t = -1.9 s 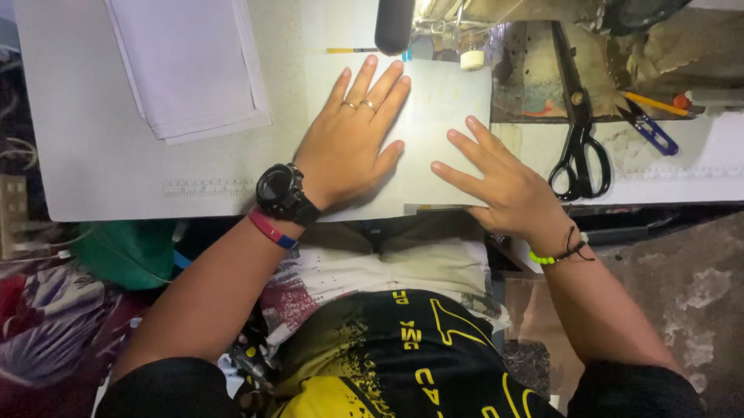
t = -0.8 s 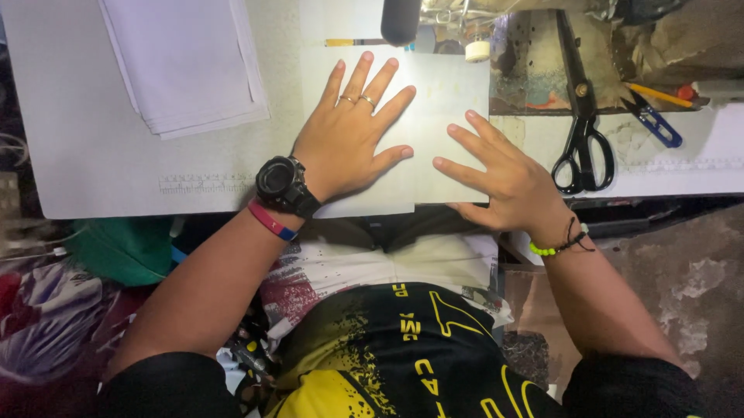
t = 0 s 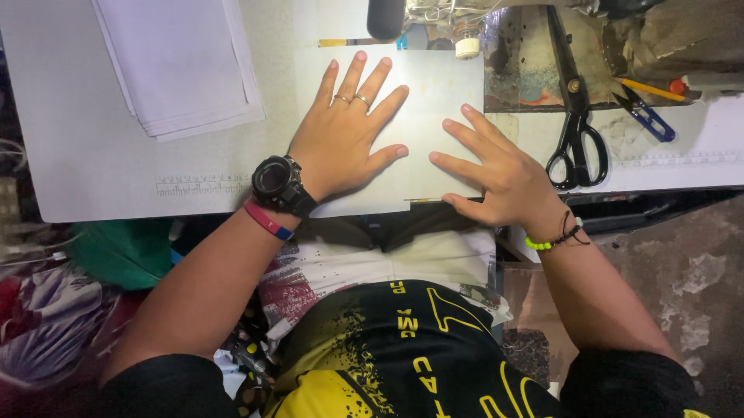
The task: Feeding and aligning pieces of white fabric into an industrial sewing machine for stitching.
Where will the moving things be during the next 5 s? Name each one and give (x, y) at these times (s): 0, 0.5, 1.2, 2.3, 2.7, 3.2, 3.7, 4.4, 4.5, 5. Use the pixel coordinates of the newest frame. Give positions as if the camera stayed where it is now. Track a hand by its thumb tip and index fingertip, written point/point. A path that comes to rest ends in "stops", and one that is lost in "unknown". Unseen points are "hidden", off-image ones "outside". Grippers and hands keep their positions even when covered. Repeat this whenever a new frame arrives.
white fabric piece: (352, 131) (352, 128) (356, 124) (350, 111) (350, 111) (349, 108) (348, 68) (345, 34) stops
white fabric piece: (444, 125) (443, 123) (447, 119) (444, 105) (444, 105) (442, 105) (442, 75) (440, 55) (439, 56) (435, 63)
left hand: (408, 149)/(404, 89) (407, 144)/(403, 83) (410, 141)/(406, 80) (402, 177)/(403, 124) (400, 177)/(409, 133) (396, 169)/(410, 130) (398, 129)/(397, 94) (393, 115)/(395, 105) (393, 116)/(393, 106) (393, 114)/(399, 103)
right hand: (443, 194)/(434, 159) (443, 191)/(432, 154) (648, 110)/(705, 79) (426, 175)/(413, 164) (423, 180)/(406, 169) (410, 193)/(400, 166) (417, 150)/(407, 130) (429, 114)/(409, 96) (427, 117)/(408, 101) (417, 125)/(399, 108)

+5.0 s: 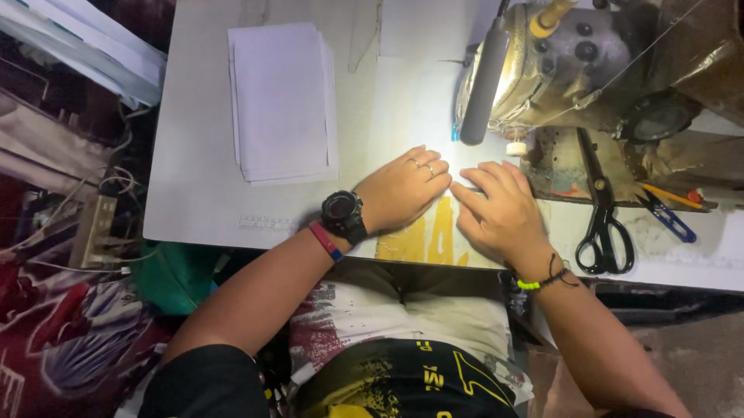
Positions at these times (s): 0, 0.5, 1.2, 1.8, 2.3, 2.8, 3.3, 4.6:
white fabric piece: (415, 125) (413, 117) (418, 86) (423, 84) (419, 82) stops
white fabric piece: (485, 157) (486, 156) (487, 140) hidden hidden (456, 50) (456, 50) hidden
white fabric piece: hidden hidden hidden hidden hidden hidden (285, 100) (392, 210)
left hand: (442, 190)/(447, 182) (441, 185)/(448, 176) (438, 106)/(460, 94) (442, 94)/(453, 95) unknown
right hand: (463, 201)/(449, 186) (457, 195)/(455, 180) (463, 183)/(467, 153) (670, 212)/(710, 189) (687, 230)/outside (720, 236)/outside (646, 234)/(661, 219) (524, 224)/(529, 214)

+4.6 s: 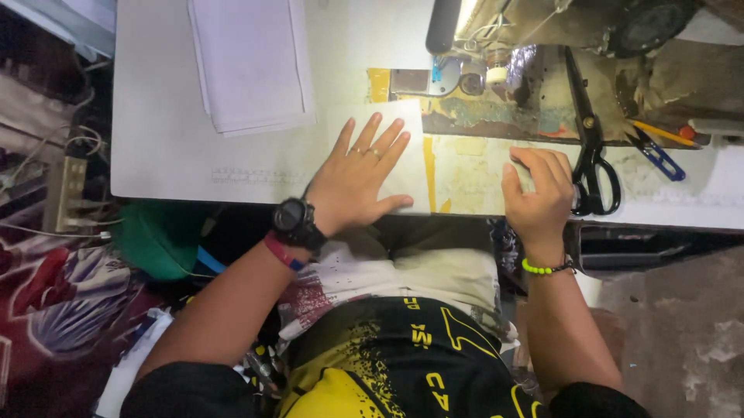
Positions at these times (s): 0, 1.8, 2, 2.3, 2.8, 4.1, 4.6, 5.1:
white fabric piece: (374, 158) (383, 144) (383, 144) (383, 144) (383, 144) (385, 152) (397, 146) (382, 150)
white fabric piece: hidden (168, 379) (143, 397) (151, 356) (455, 195) (466, 155) stops
left hand: (415, 203)/(406, 136) (113, 399)/(100, 407) outside (98, 353)/(95, 388) (428, 139)/(406, 157) (434, 152)/(435, 108) (441, 153)/(439, 104) (428, 151)/(427, 125)

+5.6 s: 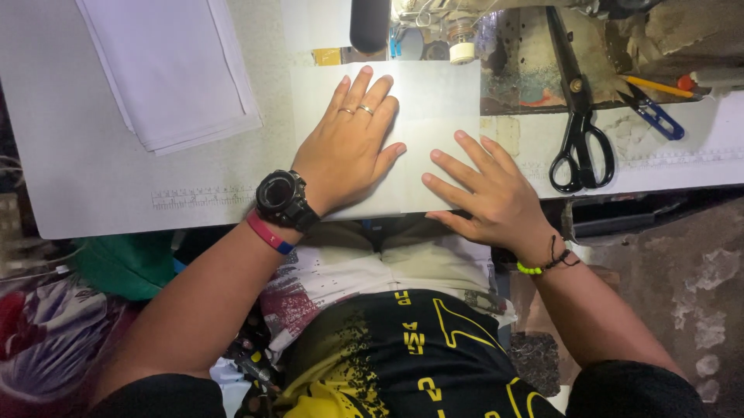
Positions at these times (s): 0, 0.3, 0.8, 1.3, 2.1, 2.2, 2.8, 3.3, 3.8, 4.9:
white fabric piece: (345, 142) (346, 141) (345, 141) (348, 140) (348, 133) (348, 132) (343, 122) (345, 119) (346, 121) (344, 36)
white fabric piece: (437, 137) (437, 137) (438, 137) (440, 124) (443, 116) (443, 116) (436, 110) (438, 107) (440, 111) (432, 51)
left hand: (402, 147)/(391, 111) (402, 146)/(394, 117) (403, 148)/(395, 115) (403, 134)/(393, 103) (404, 127)/(395, 96) (403, 125)/(395, 93) (398, 165)/(391, 125) (398, 178)/(393, 133) (396, 174)/(396, 139) (365, 30)/outside
right hand: (426, 216)/(426, 181) (425, 216)/(427, 182) (425, 216)/(427, 182) (429, 205)/(427, 168) (659, 105)/(694, 73) (662, 105)/(698, 74) (421, 172)/(410, 159) (427, 173)/(412, 164) (416, 195)/(405, 178) (404, 124)/(401, 98)

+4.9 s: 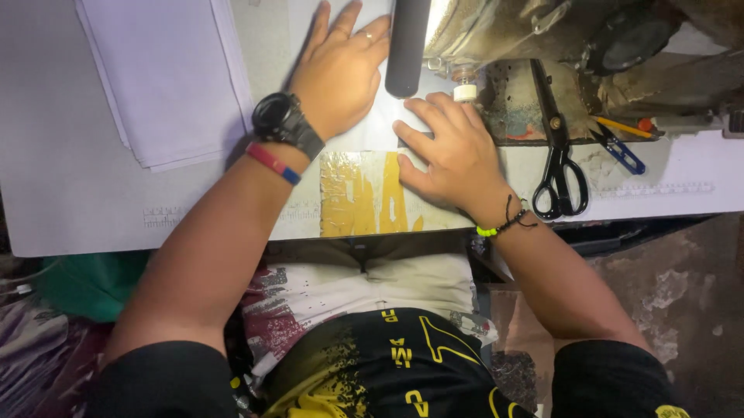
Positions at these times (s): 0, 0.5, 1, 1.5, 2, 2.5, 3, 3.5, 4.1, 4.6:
white fabric piece: (343, 67) (347, 34) (353, 27) (355, 19) (348, 6) (333, 29) stops
white fabric piece: (432, 91) (434, 79) hidden hidden hidden outside hidden hidden hidden hidden
white fabric piece: hidden hidden hidden hidden hidden (154, 62) (286, 156) (352, 166) (329, 179) (349, 181)
left hand: (367, 65)/(395, 37) (381, 17)/outside (391, 26)/outside (392, 4)/outside (269, 22)/(260, 20) (208, 121)/(198, 125) (350, 209)/(323, 144) (391, 200)/(402, 152) (352, 177)/(324, 144) (388, 200)/(383, 136)
right hand: (402, 154)/(400, 129) (407, 136)/(407, 104) (626, 143)/(666, 115) (631, 144)/(684, 118) (651, 167)/(698, 138) (657, 148)/(675, 154) (644, 159)/(668, 142) (649, 159)/(669, 141) (654, 169)/(678, 146) (652, 166)/(675, 147)

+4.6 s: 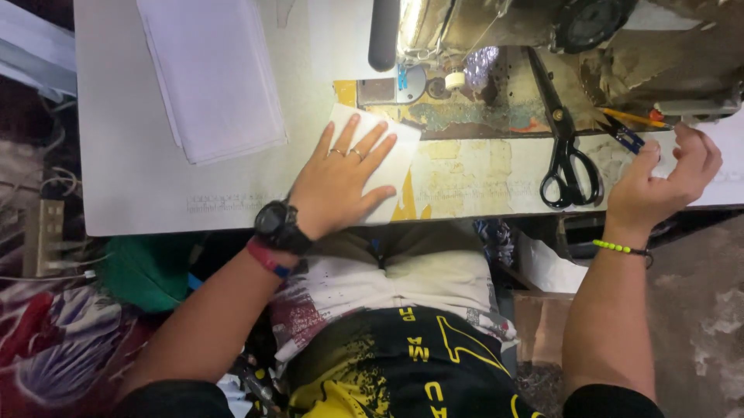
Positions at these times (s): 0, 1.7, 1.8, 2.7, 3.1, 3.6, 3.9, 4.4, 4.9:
white fabric piece: (360, 172) (362, 157) (362, 157) (362, 157) (362, 157) (361, 164) (360, 162) (361, 166) (359, 168)
white fabric piece: hidden outside outside (350, 225) (455, 193) (443, 156) stops
left hand: (395, 187)/(390, 129) outside outside (333, 281)/(314, 268) (419, 187)/(397, 191) (399, 160)/(396, 113) (402, 162)/(400, 116) (411, 171)/(408, 125) (410, 171)/(408, 125)

